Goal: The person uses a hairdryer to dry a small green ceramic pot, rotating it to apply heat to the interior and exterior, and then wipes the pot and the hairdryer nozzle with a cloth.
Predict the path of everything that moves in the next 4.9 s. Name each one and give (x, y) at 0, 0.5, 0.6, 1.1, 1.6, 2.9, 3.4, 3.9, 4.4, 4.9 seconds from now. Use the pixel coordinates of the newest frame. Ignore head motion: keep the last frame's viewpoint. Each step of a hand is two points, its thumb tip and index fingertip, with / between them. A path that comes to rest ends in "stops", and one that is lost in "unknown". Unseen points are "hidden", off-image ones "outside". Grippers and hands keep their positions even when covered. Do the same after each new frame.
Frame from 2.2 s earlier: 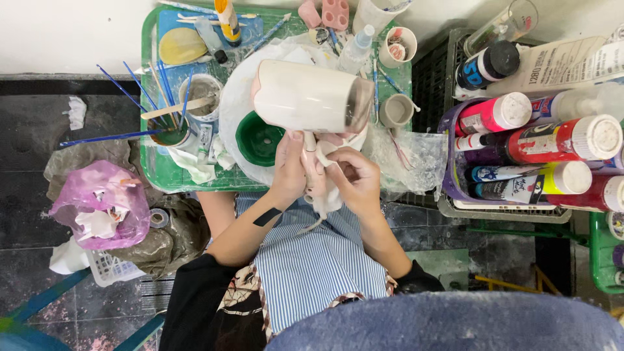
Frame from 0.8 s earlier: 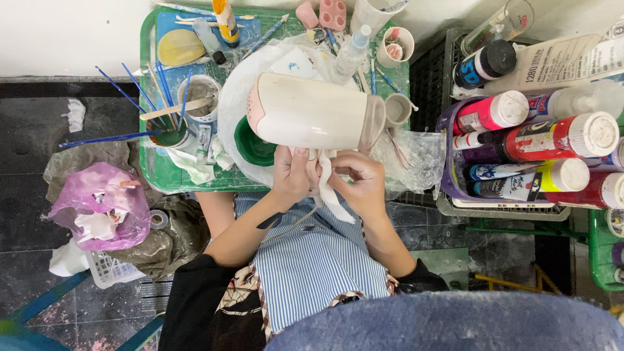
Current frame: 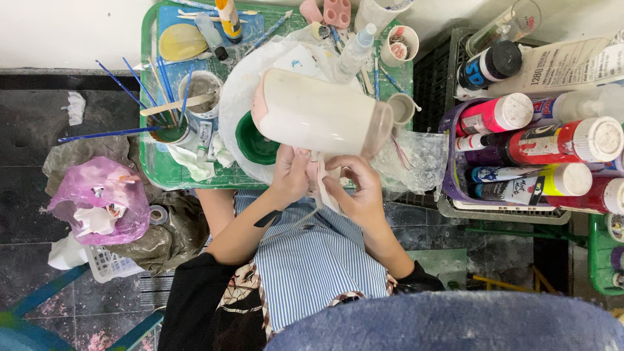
white and pink hairdryer: (317, 123) (315, 125) (319, 127) (309, 118) (305, 118) (316, 117) (324, 120) (325, 118) (303, 113) (302, 112)
white wiping tissue: (327, 187) (327, 182) (330, 183) (331, 170) (329, 178) (323, 169) (328, 174) (348, 180) (331, 189) (321, 196)
left hand: (304, 149)/(313, 138) (307, 153)/(314, 143) (311, 152)/(317, 144) (299, 143)/(311, 140) (287, 137)/(310, 133) (304, 143)/(316, 129) (311, 144)/(328, 136) (304, 134)/(325, 133) (283, 116)/(309, 136) (283, 116)/(315, 129)
right hand: (329, 180)/(332, 167) (325, 176)/(328, 163) (326, 176)/(329, 161) (335, 180)/(333, 167) (331, 177)/(331, 163) (322, 168)/(322, 163) (336, 179)/(330, 175) (365, 159)/(370, 153) (345, 176)/(347, 169) (323, 190)/(323, 173)

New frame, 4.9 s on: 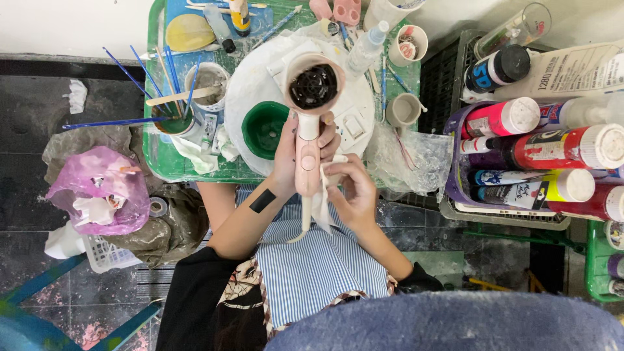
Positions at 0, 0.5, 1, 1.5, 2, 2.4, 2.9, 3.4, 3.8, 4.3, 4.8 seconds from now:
white and pink hairdryer: (312, 107) (317, 110) (280, 114) (234, 131) (209, 154) (241, 156) (236, 163) (243, 158) (234, 152) (237, 158) (229, 164)
white wiping tissue: (326, 193) (322, 196) (314, 224) (313, 242) (303, 222) (257, 194) (252, 193) (241, 200) (231, 207) (268, 206) (299, 219)
left hand: (293, 111)/(324, 126) (299, 125)/(326, 138) (277, 120)/(315, 125) (238, 173)/(253, 151) (210, 190)/(234, 177) (226, 192)/(266, 196) (227, 205)/(256, 192) (232, 198)/(257, 188) (229, 196)/(244, 171) (201, 206)/(244, 171) (210, 214)/(236, 173)
right hand: (327, 188)/(329, 171) (328, 178)/(334, 167) (309, 197)/(288, 174) (285, 204)/(259, 206) (305, 194)/(302, 182) (250, 206)/(255, 201) (238, 190)/(253, 193) (247, 192)/(245, 193) (244, 203)/(238, 198) (252, 240)/(248, 235) (257, 242)/(252, 241)

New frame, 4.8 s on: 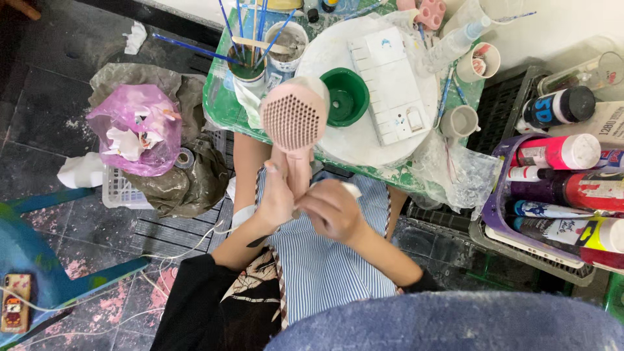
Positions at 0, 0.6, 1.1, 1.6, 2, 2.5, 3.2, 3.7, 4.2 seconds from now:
white and pink hairdryer: (295, 122) (291, 120) (252, 133) (230, 153) (149, 159) (131, 197) (163, 189) stops
white wiping tissue: (349, 191) (328, 189) (386, 216) (376, 189) (322, 202) (213, 186) (177, 187) (284, 132) (274, 157)
clear spray bottle with pale blue top: (453, 46) (453, 46) (453, 46) (453, 46) (453, 46) (453, 46) (453, 46) (453, 46) (459, 99)
left hand: (273, 159)/(299, 133) (269, 139)/(301, 152) (234, 153)/(269, 156) (227, 173)/(259, 161) (163, 173)/(174, 174) (131, 187)/(143, 187) (192, 179)/(193, 168) (279, 135)/(276, 112) (259, 155)/(272, 152)
right hand: (301, 202)/(300, 198) (340, 179)/(343, 176) (396, 186)/(397, 182) (384, 159)/(395, 156) (310, 177)/(304, 176) (211, 168)/(201, 156) (205, 175)/(202, 163) (437, 57)/(495, 32) (458, 112)/(502, 74)

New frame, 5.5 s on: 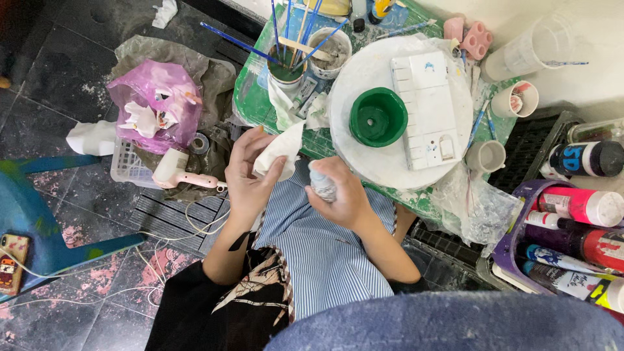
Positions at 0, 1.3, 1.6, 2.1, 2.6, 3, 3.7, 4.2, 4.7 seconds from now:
white and pink hairdryer: (176, 171) (176, 171) (176, 171) (177, 174) (141, 175) (171, 131) (231, 116) (225, 116) (239, 119)
white wiping tissue: (281, 151) (293, 161) (278, 177) (270, 181) (273, 174) (268, 189) (287, 192) (290, 206) (301, 199)
clear spray bottle with pale blue top: (324, 183) (495, 86) stops
left hand: (283, 159)/(260, 127) (288, 163)/(288, 141) (270, 170)/(265, 149) (194, 172)/(194, 185) (154, 179)/(166, 176) (172, 149)/(197, 148) (230, 138)/(255, 140) (225, 141)/(251, 140) (239, 143)/(265, 145)
right hand: (309, 187)/(318, 164) (375, 167)/(405, 148) (280, 180)/(278, 163) (271, 166)/(265, 167) (274, 159)/(256, 155) (266, 186)/(264, 177) (281, 187)/(276, 183) (286, 195)/(280, 195) (294, 186)/(290, 185)

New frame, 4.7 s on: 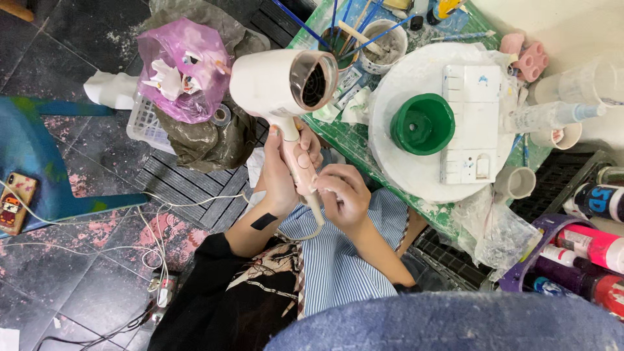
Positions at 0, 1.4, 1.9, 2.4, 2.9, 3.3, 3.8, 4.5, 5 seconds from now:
white and pink hairdryer: (282, 100) (300, 98) (322, 108) (318, 102) (309, 110) (325, 123) (327, 107) (331, 105) (337, 104)
white wiping tissue: (327, 193) (331, 197) (344, 195) (349, 196) (349, 195) (349, 186) (348, 189) (337, 191) (349, 177)
left hand: (275, 125)/(300, 132) (287, 124)/(312, 129) (303, 134)/(328, 147) (299, 124)/(326, 130) (293, 139)/(321, 139) (304, 151)/(326, 147) (307, 146)/(324, 138) (316, 145)/(325, 134) (318, 146)/(322, 126)
right hand: (321, 179)/(318, 177) (321, 195)/(321, 196) (334, 191)/(334, 194) (343, 189)/(350, 181) (332, 191)/(338, 187) (337, 185)/(341, 179) (341, 187)/(344, 182) (330, 185)/(331, 180) (330, 175)/(342, 167)

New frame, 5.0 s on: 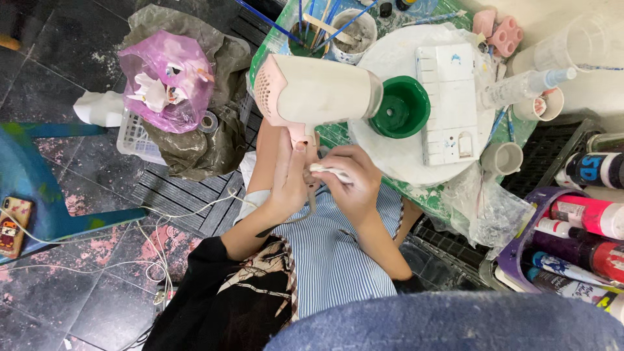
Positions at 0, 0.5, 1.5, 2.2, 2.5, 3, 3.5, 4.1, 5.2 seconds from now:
white and pink hairdryer: (310, 101) (315, 98) (219, 93) (242, 92) (230, 93) (240, 89) (259, 90) (280, 89) (305, 99)
white wiping tissue: (331, 173) (332, 175) hidden hidden hidden hidden (526, 147) (285, 160) (318, 167)
clear spray bottle with pale blue top: (525, 87) (525, 87) (582, 138) (344, 175) (575, 136) (533, 92) (527, 95) stops
left hand: (298, 145)/(301, 125) (299, 145)/(309, 129) (234, 133)/(237, 112) (253, 138)/(248, 112) (243, 135)/(241, 113) (248, 136)/(268, 126) (262, 137)/(280, 117) (276, 139)/(284, 110) (293, 152)/(306, 131)
right hand: (313, 172)/(323, 163) (317, 171)/(329, 163) (548, 123)/outside (337, 182)/(357, 137) (560, 122)/outside (518, 79)/(566, 73) (530, 137)/(571, 147) (299, 167)/(291, 165) (326, 170)/(327, 173)

